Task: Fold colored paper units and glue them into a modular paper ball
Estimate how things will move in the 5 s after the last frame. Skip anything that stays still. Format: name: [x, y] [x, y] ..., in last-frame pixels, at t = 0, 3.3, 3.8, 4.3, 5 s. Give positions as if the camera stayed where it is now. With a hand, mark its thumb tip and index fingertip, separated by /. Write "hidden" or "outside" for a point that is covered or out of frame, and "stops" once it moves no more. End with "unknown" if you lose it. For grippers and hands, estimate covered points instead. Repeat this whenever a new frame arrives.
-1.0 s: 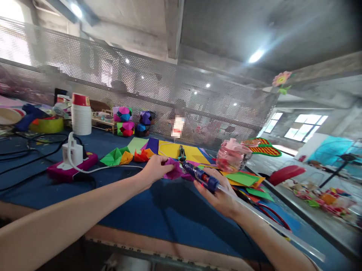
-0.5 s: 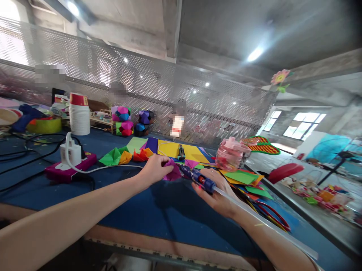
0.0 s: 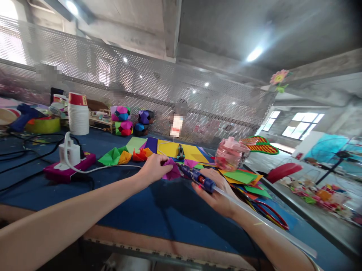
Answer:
blue hot glue gun: [200, 179] [231, 179] stops
purple folded paper unit: [172, 169] [176, 176] [177, 183] [178, 187] [178, 188]
left hand: [173, 167]/[169, 171] [182, 175]/[181, 176] [182, 183]/[182, 183] [180, 184]/[182, 186] [177, 184]/[177, 189]
right hand: [195, 184]/[197, 183] [192, 174]/[192, 181] [185, 179]/[185, 181] [185, 185]/[186, 185] [186, 185]/[185, 188]

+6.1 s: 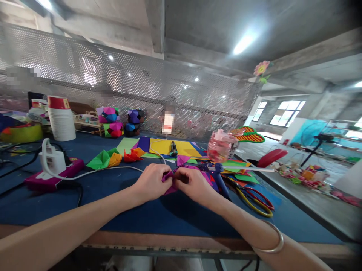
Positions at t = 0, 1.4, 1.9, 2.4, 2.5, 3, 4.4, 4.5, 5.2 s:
purple folded paper unit: [170, 182] [138, 159] hidden hidden hidden hidden [172, 171] [172, 171] [157, 173]
purple folded paper unit: [180, 169] [180, 169] [180, 169] [182, 169] [182, 169] [186, 168] [175, 175] [175, 175] [174, 164]
left hand: [168, 179]/[166, 183] [136, 153]/[135, 155] [154, 156]/[159, 158] [165, 159]/[163, 158] [164, 159]/[163, 157] [163, 162]/[165, 162] [169, 175]/[173, 173] [169, 174]/[172, 174] [156, 170]/[160, 165]
right hand: [177, 182]/[176, 185] [185, 164]/[181, 160] [196, 152]/[193, 150] [188, 172]/[182, 170] [188, 170]/[182, 171] [190, 170]/[183, 169] [178, 174]/[179, 179] [178, 174]/[180, 179] [181, 167]/[185, 175]

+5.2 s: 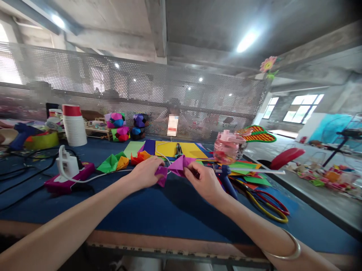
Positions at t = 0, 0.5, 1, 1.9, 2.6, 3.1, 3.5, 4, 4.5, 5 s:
purple folded paper unit: [162, 175] [139, 153] [134, 171] [125, 173] stops
purple folded paper unit: [179, 166] [175, 170] [175, 172] [159, 156] [173, 181] [173, 184] stops
left hand: [162, 172]/[165, 168] [133, 151]/[139, 144] [145, 162]/[148, 155] [164, 157]/[163, 158] [177, 175]/[172, 183] [176, 176]/[174, 185] [176, 177]/[175, 186] [176, 178]/[175, 186] [175, 180]/[173, 188] [176, 178]/[172, 186]
right hand: [185, 169]/[190, 177] [183, 172]/[188, 179] [183, 174]/[188, 181] [185, 178]/[177, 178] [179, 174]/[176, 172] [177, 178]/[176, 176] [177, 180]/[176, 177] [177, 180]/[175, 178] [181, 178]/[177, 179] [177, 178]/[177, 178]

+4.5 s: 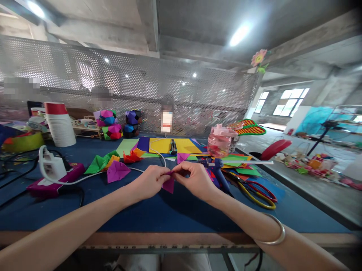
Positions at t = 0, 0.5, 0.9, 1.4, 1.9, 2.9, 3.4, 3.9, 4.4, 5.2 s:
purple folded paper unit: [169, 182] [166, 181] [167, 183] [168, 183] [168, 185] [166, 181] [168, 185] [168, 187] [165, 171] [169, 170]
left hand: [169, 176]/[167, 185] [169, 175]/[166, 182] [167, 177]/[167, 185] [165, 178]/[166, 184] [170, 182]/[172, 187] [169, 177]/[169, 183] [170, 180]/[167, 186] [169, 182]/[165, 188] [171, 169]/[167, 175] [173, 167]/[173, 171]
right hand: [174, 174]/[170, 175] [170, 174]/[171, 174] [173, 176]/[174, 179] [174, 174]/[177, 180] [175, 173]/[180, 182] [172, 173]/[178, 182] [173, 174]/[181, 183] [174, 175]/[181, 184] [175, 165]/[179, 176] [176, 171]/[183, 178]

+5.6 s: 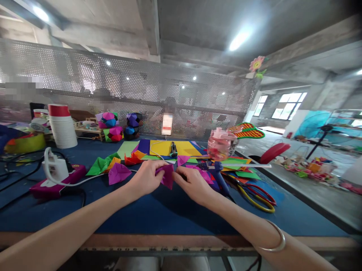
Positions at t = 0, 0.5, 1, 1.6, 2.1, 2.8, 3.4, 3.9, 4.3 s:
purple folded paper unit: [166, 175] [171, 183] [170, 186] hidden hidden [171, 183] [169, 180] [169, 180] [172, 182]
purple folded paper unit: [182, 160] [182, 160] [185, 159] [173, 168] [170, 173] [174, 173] stops
left hand: [165, 172]/[173, 172] [173, 169]/[174, 161] [182, 159]/[187, 157] [170, 164]/[170, 165] [168, 172]/[168, 164] [169, 176]/[169, 176] [168, 173]/[165, 171] [168, 172]/[165, 172] [170, 175]/[167, 174]
right hand: [173, 175]/[179, 184] [179, 179]/[176, 179] [181, 181]/[177, 182] [183, 170]/[183, 172] [179, 170]/[178, 174] [176, 178]/[175, 177] [172, 174]/[173, 175] [173, 178]/[175, 179] [176, 171]/[179, 173]

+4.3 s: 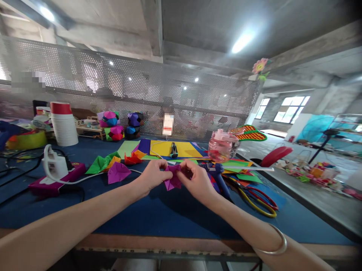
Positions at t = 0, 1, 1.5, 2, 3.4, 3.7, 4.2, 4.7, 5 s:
purple folded paper unit: [172, 182] [173, 181] [172, 182] [173, 184] [172, 175] [175, 172] [174, 179] stops
left hand: [170, 175]/[167, 174] [174, 169]/[175, 168] [172, 168]/[175, 169] [173, 171]/[177, 171] [167, 161]/[167, 161] [167, 168]/[173, 163] [176, 169]/[180, 167] [174, 166]/[174, 168] [174, 167]/[175, 168]

